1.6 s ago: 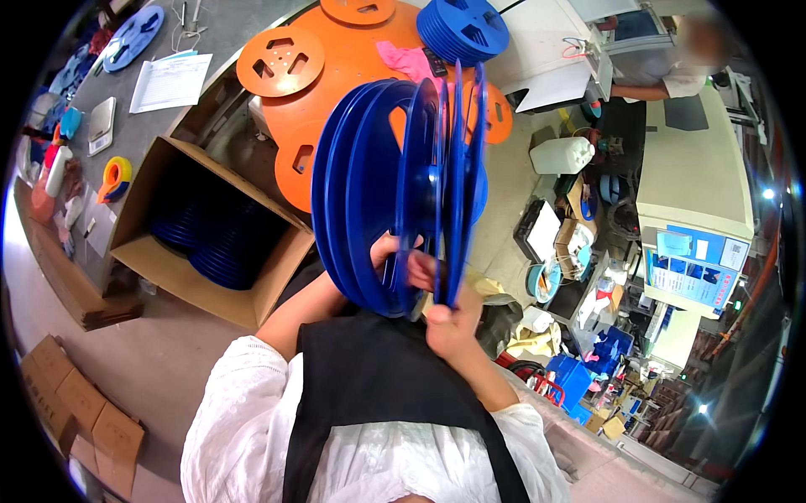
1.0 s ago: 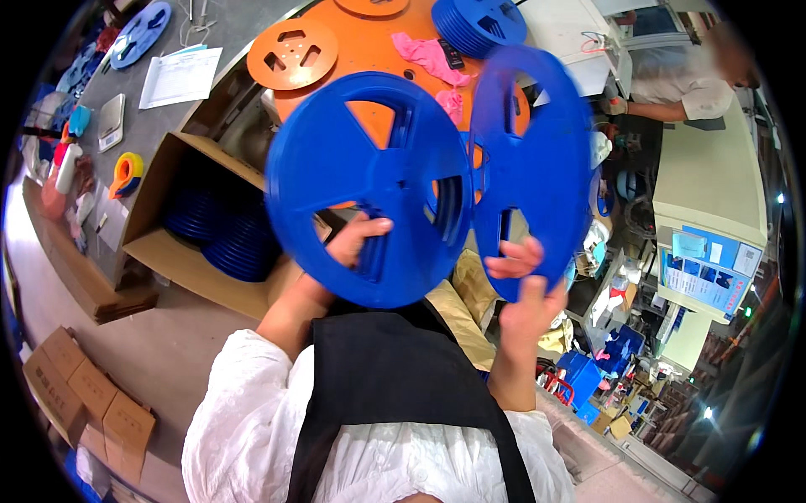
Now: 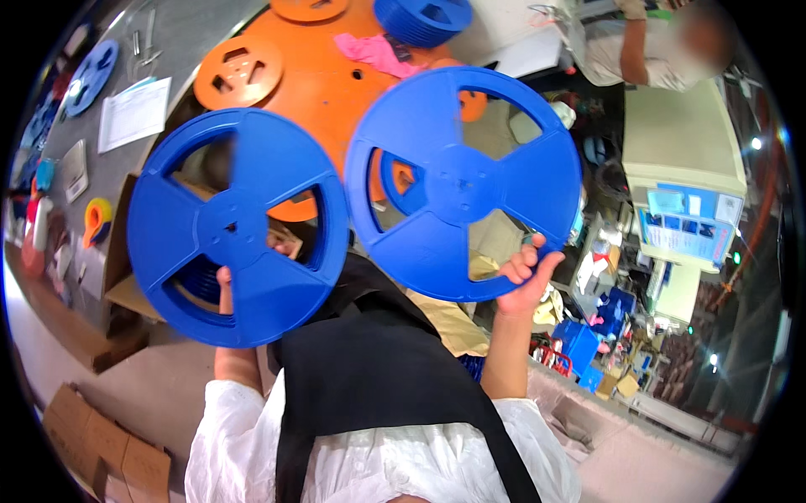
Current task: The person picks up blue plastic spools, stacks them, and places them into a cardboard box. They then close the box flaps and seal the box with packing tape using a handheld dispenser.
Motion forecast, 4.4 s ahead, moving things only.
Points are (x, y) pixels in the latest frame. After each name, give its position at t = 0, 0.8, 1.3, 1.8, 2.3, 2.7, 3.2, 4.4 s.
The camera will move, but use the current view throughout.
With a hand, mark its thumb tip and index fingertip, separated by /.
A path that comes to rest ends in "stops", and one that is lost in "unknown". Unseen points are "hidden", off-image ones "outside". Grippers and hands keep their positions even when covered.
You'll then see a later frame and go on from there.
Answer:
stack of blue plastic spools: (237, 226) (296, 222) (353, 209) (330, 199) (322, 209) (334, 210) (313, 201) (346, 210)
blue plastic spool: (463, 184) (537, 193) (379, 198) (337, 194) (329, 205) (345, 210) (326, 196) hidden
left hand: (228, 270)/(267, 217) (278, 266)/(330, 224) (332, 233)/(367, 221) (341, 223)/(371, 209) (339, 227)/(367, 208) (331, 234)/(356, 213) (327, 243)/(345, 212) (364, 226)/(315, 205)
right hand: (565, 258)/(542, 239) (606, 291)/(592, 256) (314, 310)/(328, 255) (298, 329)/(284, 275) (360, 212)/(343, 203) (373, 199)/(369, 196) (383, 230)/(419, 164) (390, 206)/(378, 209)

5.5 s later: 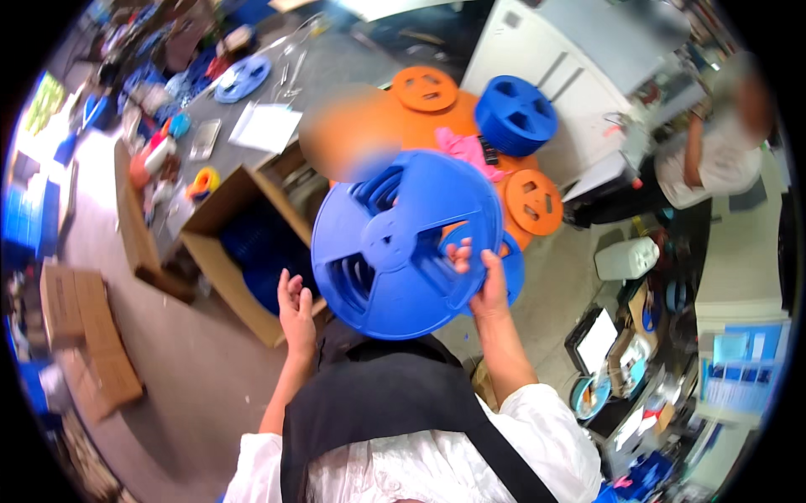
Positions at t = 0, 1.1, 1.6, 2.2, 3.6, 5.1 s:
stack of blue plastic spools: (405, 244) (289, 239) (283, 222) (227, 263) (195, 262) (240, 254)
left hand: (307, 290)/(288, 271) (231, 284)/(219, 267) (233, 265)/(259, 254) (212, 282)/(247, 263) (177, 287)/(203, 261) (225, 277)/(261, 259)
right hand: (484, 251)/(464, 243) (339, 230)/(333, 229) (289, 245)/(310, 237) (364, 248)/(376, 235) (405, 274)/(387, 259) (368, 262)/(383, 251)

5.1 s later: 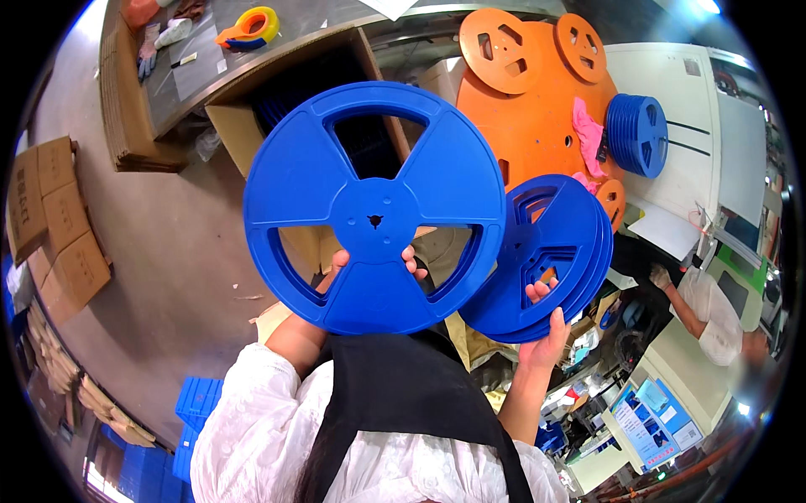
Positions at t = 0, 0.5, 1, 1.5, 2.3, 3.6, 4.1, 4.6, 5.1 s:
stack of blue plastic spools: (374, 211) (373, 204) (296, 203) (294, 212) (421, 209) (365, 213) (296, 215) (356, 196) (404, 187)
left hand: (344, 248)/(410, 230) (352, 233)/(412, 226) (272, 254)/(320, 221) (287, 257)/(333, 223) (441, 277)/(455, 265) (340, 252)/(399, 237) (273, 258)/(313, 227) (369, 233)/(392, 222) (386, 228)/(406, 223)
right hand: (561, 308)/(557, 280) (573, 299)/(568, 272) (591, 321)/(593, 293) (590, 320)/(592, 295) (440, 343)/(451, 301) (590, 315)/(570, 286) (584, 313)/(584, 301) (503, 314)/(500, 266) (356, 307)/(346, 279)

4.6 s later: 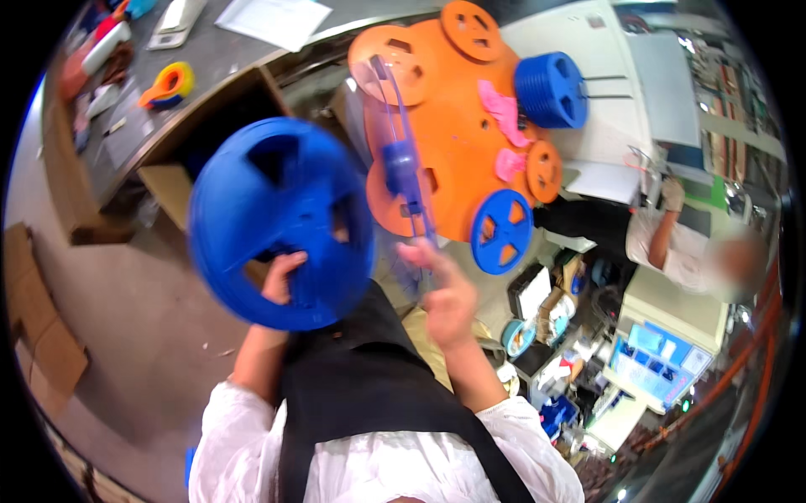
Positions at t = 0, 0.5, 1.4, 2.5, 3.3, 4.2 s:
stack of blue plastic spools: (282, 224) (322, 204) (220, 285) (211, 201) (213, 205) hidden
left hand: (300, 254)/(322, 240) (318, 247)/(337, 240) (223, 300)/(234, 284) (205, 202)/(214, 199) (199, 202)/(210, 203) (278, 295)/(272, 289)
right hand: (435, 292)/(421, 248) (303, 325)/(286, 299) (253, 256)/(251, 243) (240, 199)/(240, 199) (256, 181)/(252, 185) (468, 103)/(476, 96)

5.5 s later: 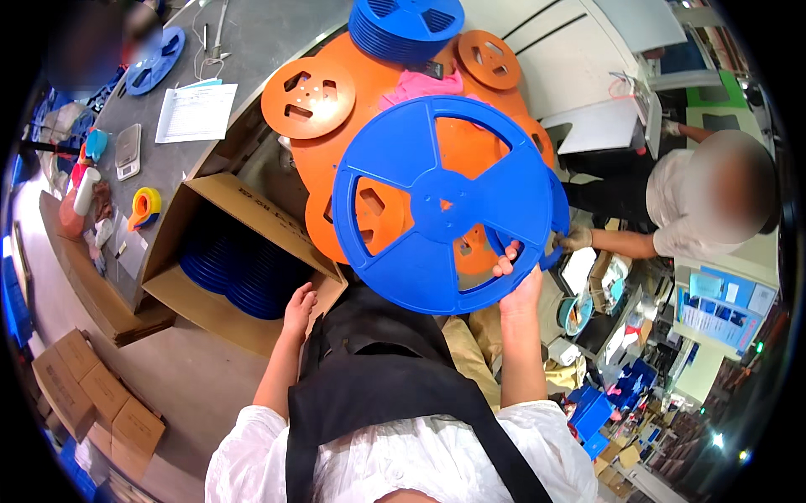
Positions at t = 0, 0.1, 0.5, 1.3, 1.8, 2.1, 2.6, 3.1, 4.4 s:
blue plastic spool: (445, 205) (443, 217) (456, 243) (485, 287) (485, 292) (486, 289) (494, 290) (478, 288) (359, 300)
left hand: (313, 292)/(311, 283) (312, 292)/(310, 283) (343, 254)/(331, 227) (476, 264)/(485, 229) (447, 239)/(440, 218) (441, 234)/(444, 223) (439, 238)/(447, 229) (429, 245)/(433, 236) (359, 329)/(392, 315)
right hand: (530, 244)/(518, 241) (531, 260)/(518, 257) (543, 294)/(531, 291) (566, 323)/(558, 323) (561, 321)/(553, 318) (562, 318)/(554, 313) (564, 315)/(555, 311) (563, 315)/(552, 313) (455, 318)/(463, 292)

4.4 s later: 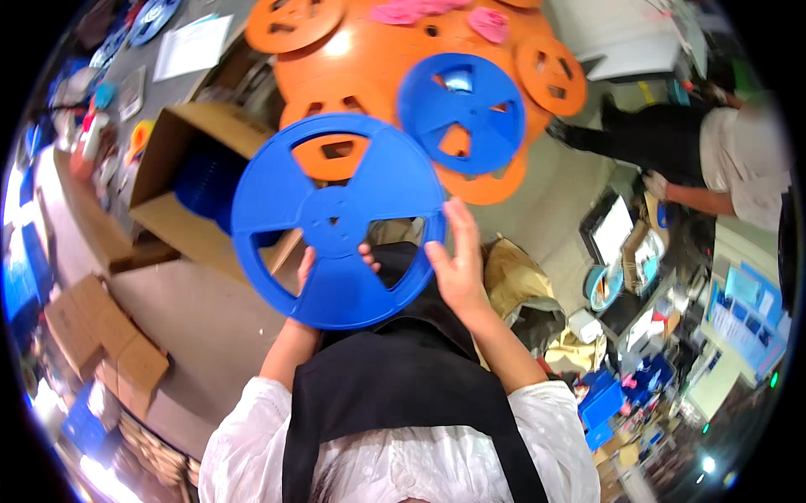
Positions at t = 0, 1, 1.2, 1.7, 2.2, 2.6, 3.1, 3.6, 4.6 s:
blue plastic spool: (336, 220) (171, 357) (159, 348) (124, 282) (97, 232) (95, 204) (105, 189) (135, 83) (140, 81)
left hand: (311, 244)/(357, 233) (184, 378)/(163, 375) (164, 378)/(144, 379) (117, 324)/(108, 314) (87, 274)/(76, 256) (79, 242)/(71, 222) (92, 209)/(92, 186) (133, 143)/(132, 127) (149, 154)/(146, 143)
right hand: (432, 243)/(446, 209) (160, 368)/(162, 352) (155, 327)/(158, 333) (121, 252)/(123, 264) (84, 214)/(88, 224) (86, 187)/(89, 195) (98, 168)/(103, 179) (95, 103)/(102, 103) (135, 113)/(124, 108)

